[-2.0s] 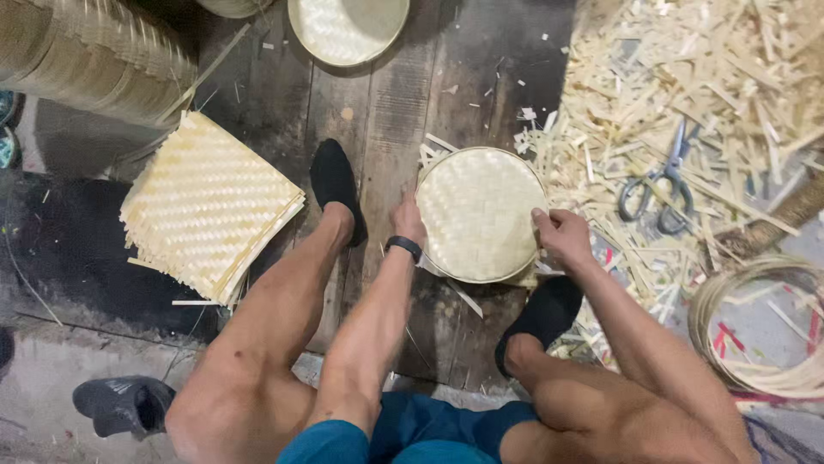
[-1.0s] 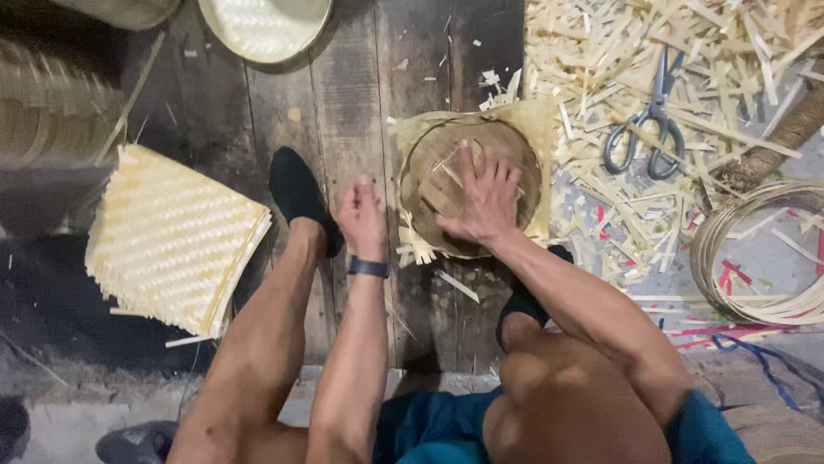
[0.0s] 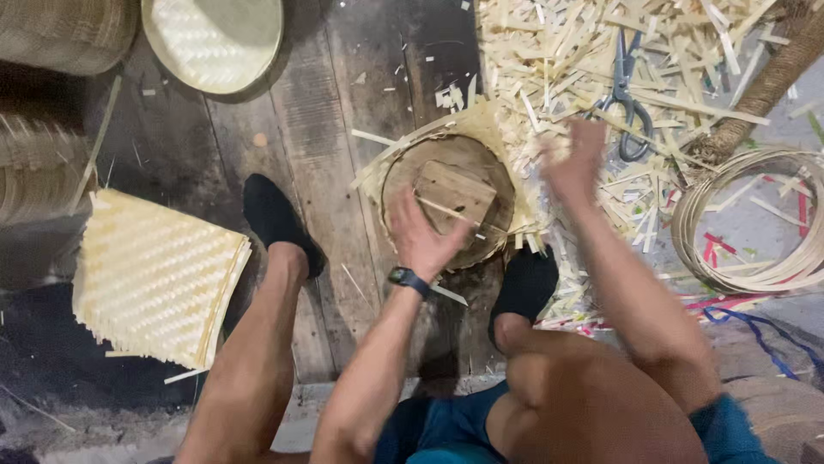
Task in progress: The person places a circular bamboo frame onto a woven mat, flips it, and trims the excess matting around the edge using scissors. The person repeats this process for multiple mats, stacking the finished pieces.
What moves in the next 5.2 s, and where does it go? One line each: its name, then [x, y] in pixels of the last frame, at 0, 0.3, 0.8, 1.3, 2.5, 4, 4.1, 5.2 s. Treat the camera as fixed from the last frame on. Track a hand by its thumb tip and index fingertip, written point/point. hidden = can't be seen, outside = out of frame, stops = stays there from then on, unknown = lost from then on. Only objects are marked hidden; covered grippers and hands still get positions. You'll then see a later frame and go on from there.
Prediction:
round woven bamboo tray: [448, 196] [431, 204] [434, 190] [432, 191] [439, 207] [437, 216] [437, 214] [430, 214]
round wooden mold with block handle: [449, 197] [434, 205] [435, 194] [435, 196] [440, 207] [438, 216] [438, 214] [432, 214]
metal scissors: [619, 95] [603, 107] [607, 179] [530, 191] [532, 170] [514, 169] [514, 167] [511, 162]
left hand: [469, 219]/[405, 180] [461, 246]/[419, 174] [476, 216]/[416, 169] [479, 228]/[425, 170] [466, 249]/[426, 167] [458, 261]/[448, 179] [457, 261]/[450, 180] [466, 254]/[427, 178]
right hand: [544, 143]/[569, 120] [580, 152]/[628, 127] [575, 193]/[574, 190] [510, 213]/[526, 215] [538, 186]/[561, 176] [533, 177]/[548, 163] [526, 180]/[549, 164] [526, 172]/[544, 162]

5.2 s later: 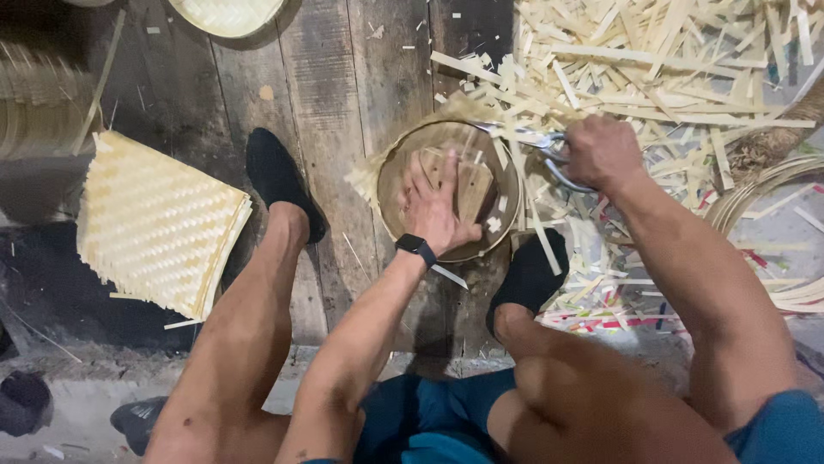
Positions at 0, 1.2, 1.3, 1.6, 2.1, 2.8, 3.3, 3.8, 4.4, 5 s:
round woven bamboo tray: [447, 188] [442, 193] [442, 193] [439, 190] [444, 191] [448, 197] [457, 200] [459, 200] [463, 175] [458, 139]
round wooden mold with block handle: [448, 188] [443, 193] [443, 193] [440, 191] [445, 192] [446, 200] [450, 207] [453, 204] [460, 172] [463, 135]
metal scissors: [541, 139] [533, 145] [533, 145] [522, 139] [533, 140] [523, 139] [657, 93] stops
left hand: [480, 234]/[447, 149] [465, 238]/[443, 158] [484, 223]/[419, 157] [476, 226]/[437, 152] [455, 247]/[471, 171] [451, 251]/[457, 160] [459, 134]/[451, 129] [397, 130]/[393, 133] [389, 190]/[398, 190] [421, 197]/[410, 162]
right hand: [556, 152]/[577, 142] [548, 159]/[571, 146] [541, 158]/[572, 138] [542, 147]/[563, 147] [552, 156]/[576, 147] [543, 153]/[563, 148] [528, 186]/[533, 176] [521, 202]/[524, 199] [531, 201]/[529, 205] [515, 174]/[562, 132]

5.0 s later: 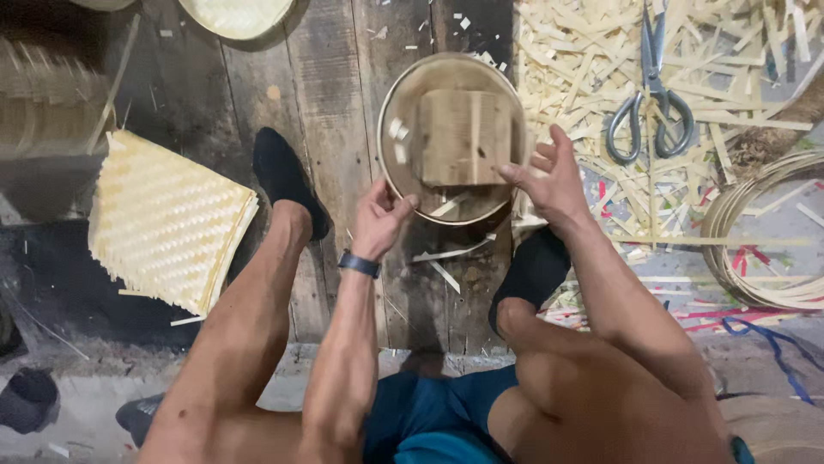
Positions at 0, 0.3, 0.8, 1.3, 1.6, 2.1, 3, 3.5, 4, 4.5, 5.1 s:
round woven bamboo tray: [452, 139] [482, 106] [349, 127] [418, 161] [426, 164] [363, 44] outside outside stops
round wooden mold with block handle: [458, 138] [499, 137] [521, 169] [481, 164] [459, 161] [426, 156] [426, 156] [426, 156] [426, 156] hidden hidden
square woven bamboo mat: [170, 222] [170, 222] [170, 222] [170, 222] [170, 222] [170, 222] [170, 222] [170, 222] [158, 220] [387, 146] [429, 146]
left hand: [416, 196]/[406, 163] [449, 162]/[436, 117] [249, 114]/[273, 110] [352, 116]/[348, 108] [504, 215]/[498, 177] [358, 149]/[372, 125] [275, 54]/[281, 30] [249, 182]/[184, 151] [229, 222]/[217, 218] [416, 219]/[445, 188] [364, 169]/[355, 168]
right hand: [508, 173]/[554, 133] [485, 162]/[509, 123] [577, 182]/[539, 162] [579, 182]/[567, 206] [668, 182]/[675, 174] [540, 249]/[539, 241] [548, 255]/[544, 244] [537, 247]/[539, 239] [532, 243]/[536, 236] [545, 163]/[518, 168] [496, 157]/[502, 158]

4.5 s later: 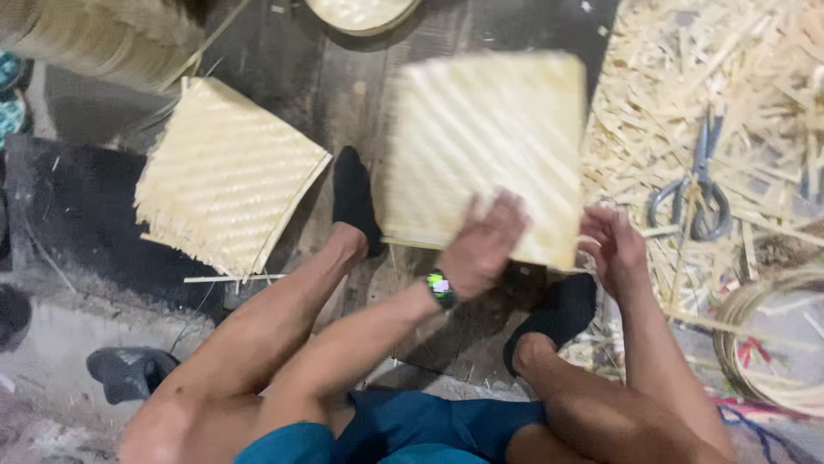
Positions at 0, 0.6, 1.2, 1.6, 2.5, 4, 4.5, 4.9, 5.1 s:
square woven bamboo mat: [487, 157] [501, 171] [485, 173] [486, 170] [480, 162] [511, 188] stops
thin bamboo hoop: hidden hidden hidden outside outside [581, 136] [530, 138] [539, 180] [534, 162]
left hand: [485, 234]/[527, 212] [430, 175]/[417, 172] [426, 170]/[415, 175] [428, 168]/[417, 178] [425, 163]/[408, 173] [466, 107]/[468, 82] [399, 88]/[409, 117] [416, 98]/[421, 127] [418, 104]/[430, 128]
right hand: [622, 215]/[591, 213] [567, 198]/[570, 201] [724, 257]/[737, 245] [738, 306]/[738, 305] [805, 387]/[819, 386] outside/[754, 136] [685, 139]/[671, 106] [633, 159]/[628, 117] [654, 145]/[671, 82]

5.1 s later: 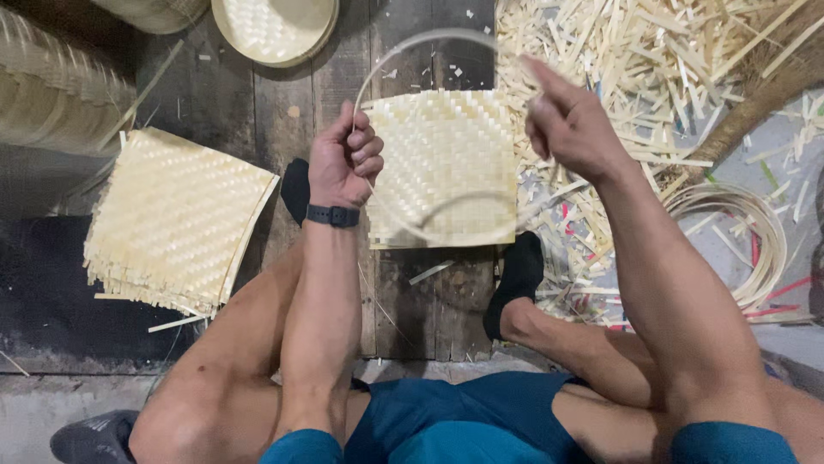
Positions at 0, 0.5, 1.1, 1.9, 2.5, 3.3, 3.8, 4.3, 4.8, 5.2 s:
square woven bamboo mat: [439, 168] [439, 168] [439, 168] [439, 168] [460, 175] [449, 176] [446, 188] [450, 200] [437, 204] [439, 169]
thin bamboo hoop: [453, 135] [441, 169] [441, 176] [447, 180] [458, 192] [449, 187] [445, 195] [452, 197] [451, 197] [439, 169]
left hand: [343, 104]/[358, 122] [376, 174]/[370, 162] [378, 179]/[371, 174] [381, 186]/[375, 181] [438, 124]/[439, 121] [433, 115]/[436, 121] [438, 122]/[426, 138] [404, 113]/[390, 97] [387, 168]/[393, 180] [344, 171]/[347, 175]
right hand: [539, 98]/[536, 47] [502, 164]/[506, 148] [503, 173]/[510, 167] [512, 178]/[516, 174] [449, 239]/[423, 197] [456, 128]/[472, 115] [480, 121]/[483, 149] [412, 103]/[421, 123] [391, 141]/[429, 147] [568, 110]/[588, 95]

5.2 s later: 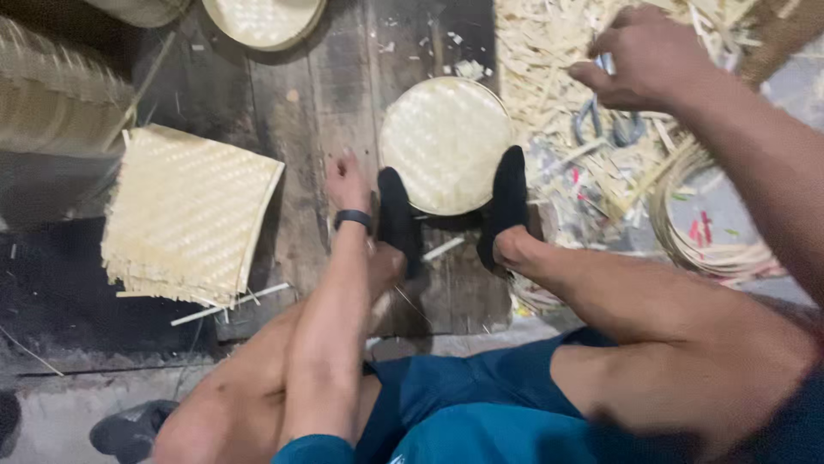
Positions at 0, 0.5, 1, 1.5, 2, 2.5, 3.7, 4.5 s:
round wooden mold with block handle: hidden hidden [458, 147] [460, 143] [466, 145] [464, 157] [458, 162] [465, 164]
metal scissors: [608, 113] [608, 113] [608, 113] [608, 113] [608, 113] [609, 120] [540, 144] [537, 131]
square woven bamboo mat: [445, 146] [445, 166] [459, 150] [464, 143] [467, 145] [464, 158] [460, 162] [466, 167]
thin bamboo hoop: [445, 146] [445, 166] [460, 155] [464, 147] [467, 150] [464, 161] [458, 163] [465, 165]
left hand: [350, 154]/[353, 159] [371, 153]/[385, 159] [371, 156]/[390, 160] [370, 146]/[369, 145] [416, 147]/[395, 139] [500, 162]/[449, 123] [487, 192]/[451, 126] [496, 190]/[445, 127]
right hand: [575, 70]/[595, 54] [503, 146]/[509, 165] [527, 125]/[515, 136] [432, 180]/[459, 100] [455, 167]/[470, 111] [594, 162]/[603, 157] [537, 167]/[560, 161] [538, 153]/[560, 134]

